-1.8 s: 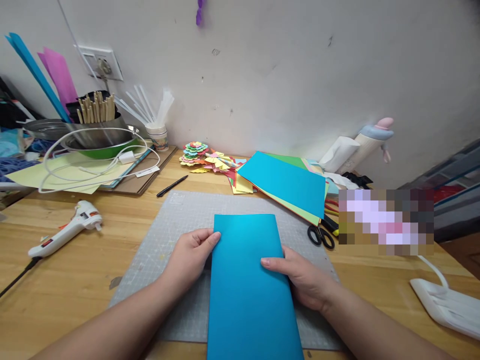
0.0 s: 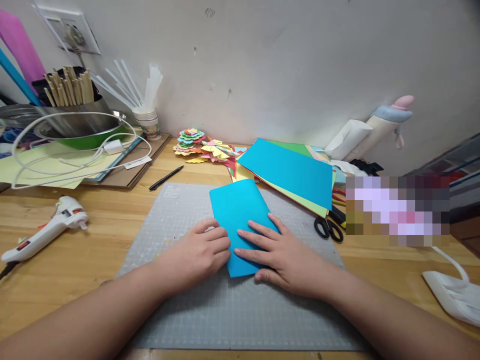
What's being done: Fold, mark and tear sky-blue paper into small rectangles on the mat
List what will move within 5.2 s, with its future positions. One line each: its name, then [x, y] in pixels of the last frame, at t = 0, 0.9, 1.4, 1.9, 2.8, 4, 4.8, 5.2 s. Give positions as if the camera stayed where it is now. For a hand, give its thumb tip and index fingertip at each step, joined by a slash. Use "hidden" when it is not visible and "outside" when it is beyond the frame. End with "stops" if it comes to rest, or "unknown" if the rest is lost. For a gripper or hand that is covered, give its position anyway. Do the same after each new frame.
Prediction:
left hand: [231, 256]/[221, 260] [225, 267]/[223, 275] [223, 278]/[220, 278] [225, 277]/[221, 278] [224, 276]/[216, 278] [223, 273]/[215, 279] [216, 247]/[213, 253] [217, 248]/[213, 252]
right hand: [253, 284]/[234, 255] [255, 271]/[235, 255] [252, 280]/[229, 268] [251, 280]/[228, 271] stops

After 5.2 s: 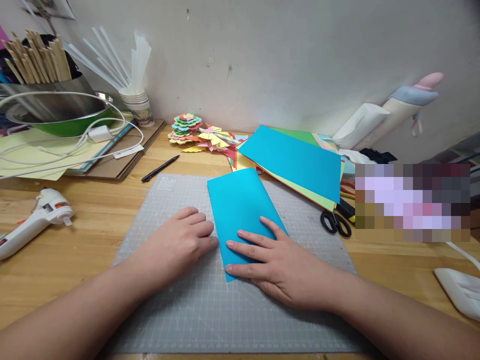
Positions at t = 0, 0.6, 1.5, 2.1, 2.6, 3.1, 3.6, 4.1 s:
left hand: [215, 245]/[211, 249] [214, 245]/[211, 249] [212, 242]/[213, 242] [212, 239]/[211, 239] [212, 234]/[213, 236] stops

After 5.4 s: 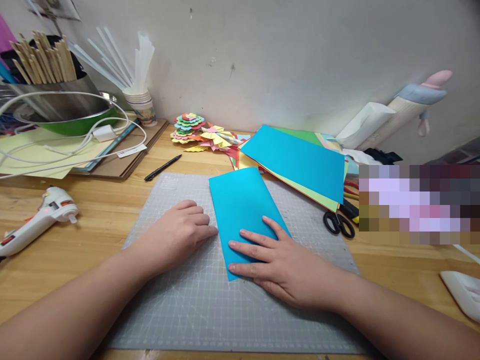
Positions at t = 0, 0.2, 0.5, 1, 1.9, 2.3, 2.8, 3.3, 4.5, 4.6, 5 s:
left hand: [213, 235]/[217, 237] [213, 234]/[216, 237] [214, 234]/[217, 237] [213, 235]/[216, 235] [214, 236]/[216, 236] [214, 235]/[215, 236] [215, 234]/[216, 236] [214, 235]/[215, 237] [229, 234]/[225, 212] stops

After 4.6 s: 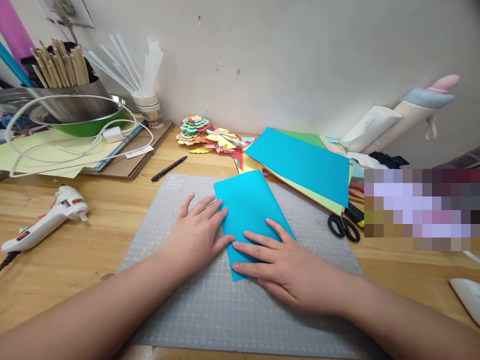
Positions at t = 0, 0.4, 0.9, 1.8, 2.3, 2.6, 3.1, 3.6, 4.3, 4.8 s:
left hand: [233, 235]/[229, 214] [234, 237]/[229, 214] [234, 237]/[227, 214] [212, 207]/[215, 200] [211, 207]/[216, 200] [211, 207]/[216, 201] [212, 207]/[216, 201] [212, 206]/[216, 200] [221, 218]/[217, 201] [236, 237]/[226, 213]
right hand: [259, 285]/[233, 273] [242, 217]/[230, 195] [235, 214]/[227, 194] [237, 213]/[220, 202] unknown

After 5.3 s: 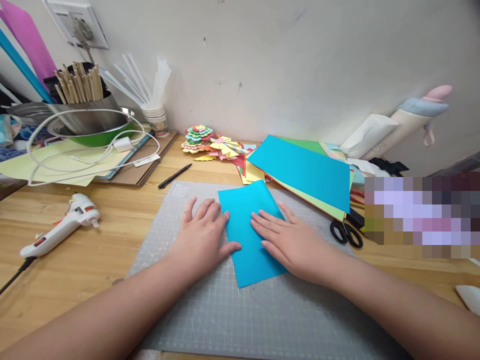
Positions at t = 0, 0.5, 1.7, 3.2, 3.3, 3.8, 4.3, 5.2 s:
folded sky-blue paper sheet: [256, 227] [255, 225] [255, 225] [256, 228] [255, 227] [254, 228] [261, 243] [255, 247]
left hand: [240, 244]/[229, 217] [241, 244]/[229, 216] [240, 245]/[229, 216] [241, 245]/[230, 219] [241, 245]/[230, 219] [240, 245]/[231, 218] [241, 242]/[230, 231] [225, 214]/[204, 184]
right hand: [260, 244]/[248, 224] [297, 228]/[278, 208] [298, 238]/[280, 235] [279, 202]/[266, 192] [276, 198]/[264, 189] [261, 192]/[258, 181] [263, 234]/[260, 209] [288, 225]/[279, 211]

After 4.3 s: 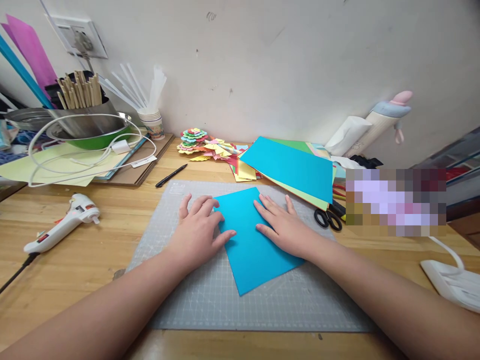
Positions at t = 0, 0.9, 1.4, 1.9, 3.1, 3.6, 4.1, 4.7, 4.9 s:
folded sky-blue paper sheet: [253, 233] [247, 234] [252, 191] [247, 234] [245, 239] [251, 218] [245, 192] [250, 253] [248, 256]
left hand: [234, 232]/[224, 223] [219, 206]/[199, 181] [205, 197]/[206, 198] [206, 200]/[210, 207] [204, 203]/[203, 215] [198, 201]/[194, 179] [199, 205]/[205, 205] [225, 210]/[230, 223] [222, 209]/[224, 230]
right hand: [255, 225]/[252, 203] [275, 214]/[268, 203] [305, 191]/[290, 185] [290, 215]/[278, 206] [286, 214]/[274, 210] [286, 250]/[257, 239] [298, 232]/[361, 189] [269, 228]/[255, 217] [267, 231]/[254, 220]

